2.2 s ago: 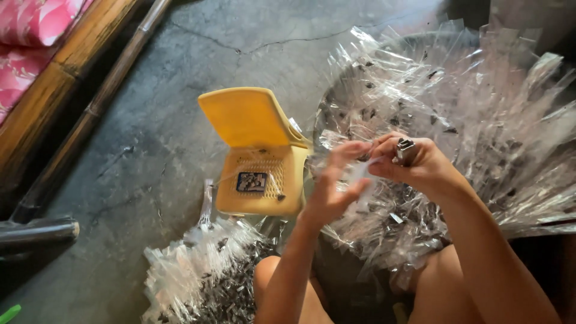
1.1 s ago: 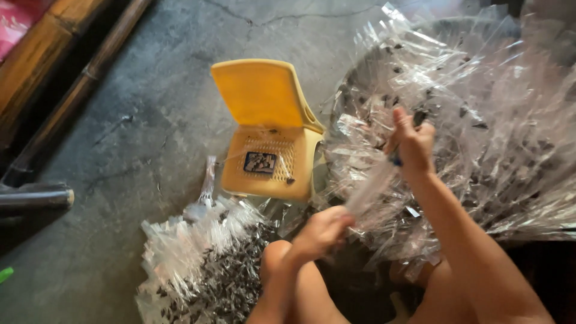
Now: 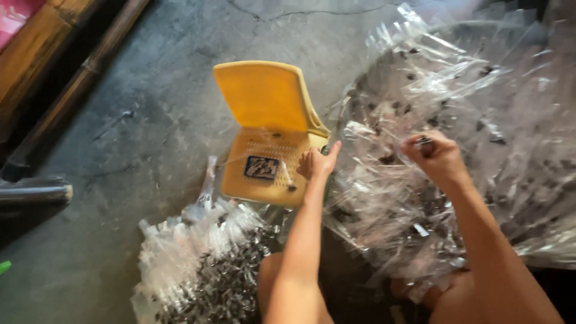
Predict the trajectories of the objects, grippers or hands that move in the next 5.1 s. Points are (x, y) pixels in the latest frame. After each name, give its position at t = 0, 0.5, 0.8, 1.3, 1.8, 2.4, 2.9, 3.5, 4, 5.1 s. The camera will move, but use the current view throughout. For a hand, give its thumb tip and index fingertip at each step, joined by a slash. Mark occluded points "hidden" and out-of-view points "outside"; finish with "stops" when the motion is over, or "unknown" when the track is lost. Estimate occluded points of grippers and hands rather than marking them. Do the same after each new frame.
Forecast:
small metal and blue stapler: (425, 146) (481, 140) (483, 145) (509, 148) (467, 151) (518, 156) (465, 152) (433, 157) (428, 151) (421, 153)
bunch of clear plastic sachets: hidden (519, 155) (528, 212) outside (472, 237) (498, 147) (496, 204) (442, 204) (407, 231) (157, 301)
left hand: (337, 146)/(319, 154) (376, 129)/(373, 122) (402, 142)/(377, 104) (398, 160)/(370, 117) (419, 177)/(409, 146) (353, 148)/(350, 152) (409, 171)/(416, 159) (396, 171)/(402, 193) (374, 223)/(379, 230) (323, 194)/(331, 199)
right hand: (405, 150)/(408, 146) (444, 135)/(447, 132) (441, 148)/(442, 134) (467, 148)/(474, 142) (429, 163)/(428, 152) (465, 154)/(474, 149) (430, 165)/(425, 150) (427, 131)/(426, 123) (422, 111)/(415, 146) (410, 159)/(410, 149)

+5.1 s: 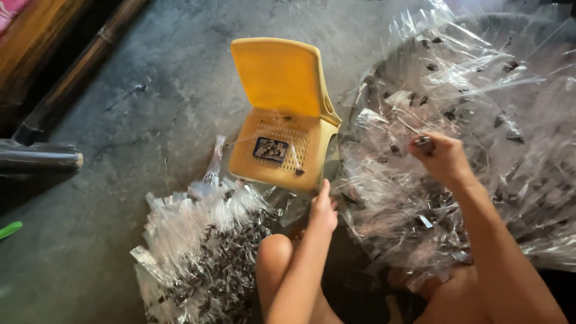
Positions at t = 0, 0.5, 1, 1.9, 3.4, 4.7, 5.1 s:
small metal and blue stapler: (423, 144) (471, 146) (471, 145) (481, 148) (454, 146) (466, 135) (429, 155)
bunch of clear plastic sachets: hidden (428, 149) (394, 164) (399, 162) (409, 155) (403, 158) (400, 169)
left hand: (322, 181)/(330, 187) (323, 168)/(327, 172) (325, 174)/(321, 167) (355, 181)/(349, 169) (396, 153)/(392, 141) (399, 165)/(404, 189) (399, 181)/(395, 193)
right hand: (411, 149)/(412, 139) (441, 143)/(443, 135) (433, 147)/(437, 139) (440, 154)/(447, 141) (417, 152)/(419, 138) (435, 126)/(434, 114) (432, 120)/(405, 146)

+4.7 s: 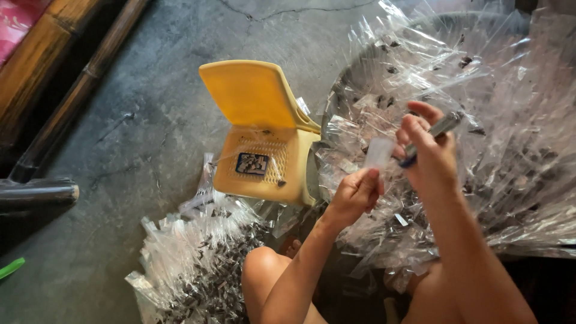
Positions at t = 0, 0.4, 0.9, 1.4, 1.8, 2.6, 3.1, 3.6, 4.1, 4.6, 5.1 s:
small metal and blue stapler: (434, 135) (400, 157) (431, 135) (367, 172) (407, 143) (437, 138) (447, 145) (423, 156) (497, 150) (445, 152) (423, 156)
bunch of clear plastic sachets: (376, 162) (374, 174) (181, 193) (181, 247) hidden hidden hidden hidden hidden hidden hidden
bunch of clear plastic sachets: hidden hidden hidden hidden hidden (390, 151) (393, 162) (378, 174) (419, 146) (394, 168) (376, 184)
left hand: (373, 169)/(382, 193) (373, 186)/(372, 197) (195, 231)/(197, 224) (200, 257)/(190, 256) (340, 183)/(327, 183) (373, 138)/(367, 125) (361, 146)/(350, 128) (395, 188)/(391, 165) (307, 148)/(308, 145) (337, 132)/(353, 135) (387, 190)/(384, 168)
right hand: (403, 128)/(402, 116) (398, 124)/(377, 150) (410, 125)/(415, 132) (369, 181)/(371, 176) (392, 150)/(391, 145) (404, 143)/(400, 126) (410, 153)/(407, 136) (392, 167)/(390, 153) (448, 153)/(456, 138) (412, 161)/(407, 137) (390, 171)/(388, 161)

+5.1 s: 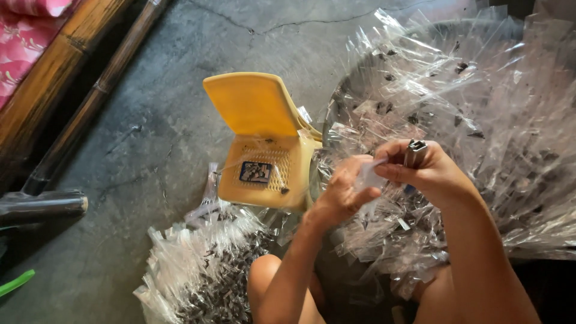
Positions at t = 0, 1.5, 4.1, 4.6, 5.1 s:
small metal and blue stapler: (414, 157) (443, 223) (326, 188) hidden hidden
bunch of clear plastic sachets: (370, 184) (158, 289) hidden hidden hidden
bunch of clear plastic sachets: hidden hidden (314, 205) (336, 195) (358, 184)
left hand: (380, 189)/(378, 169) (172, 297)/(154, 300) (320, 213)/(313, 206) (297, 228)/(296, 243) (292, 204)/(283, 207)
right hand: (383, 172)/(381, 162) (432, 224)/(423, 217) (319, 203)/(320, 199) unknown

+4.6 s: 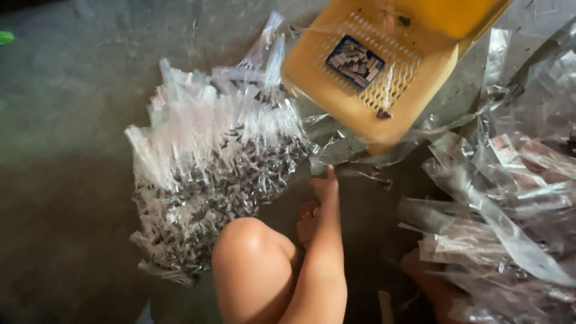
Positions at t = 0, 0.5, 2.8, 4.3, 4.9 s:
bunch of clear plastic sachets: (471, 202) (520, 209) (520, 204) (545, 203) (515, 211)
left hand: (330, 167)/(318, 179) (354, 149)/(340, 144) (350, 138)/(349, 136) (541, 191)/(548, 145) (515, 169)/(552, 160)

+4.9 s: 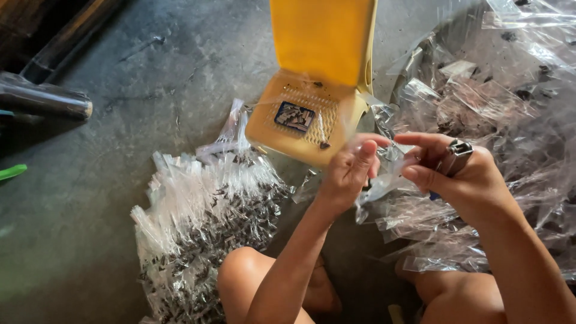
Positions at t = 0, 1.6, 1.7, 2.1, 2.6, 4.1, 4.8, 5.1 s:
small metal and blue stapler: (453, 160) hidden hidden (416, 172) (417, 167) hidden hidden hidden
bunch of clear plastic sachets: (383, 182) hidden (414, 180) (361, 195) (375, 195) (221, 184) (164, 249) (151, 247)
left hand: (368, 157)/(385, 146) (297, 198)/(296, 199) (299, 190)/(298, 193) (341, 175)/(347, 159) (366, 193)/(368, 198) (225, 206)/(239, 206) (192, 277)/(185, 278) (171, 264)/(140, 270)

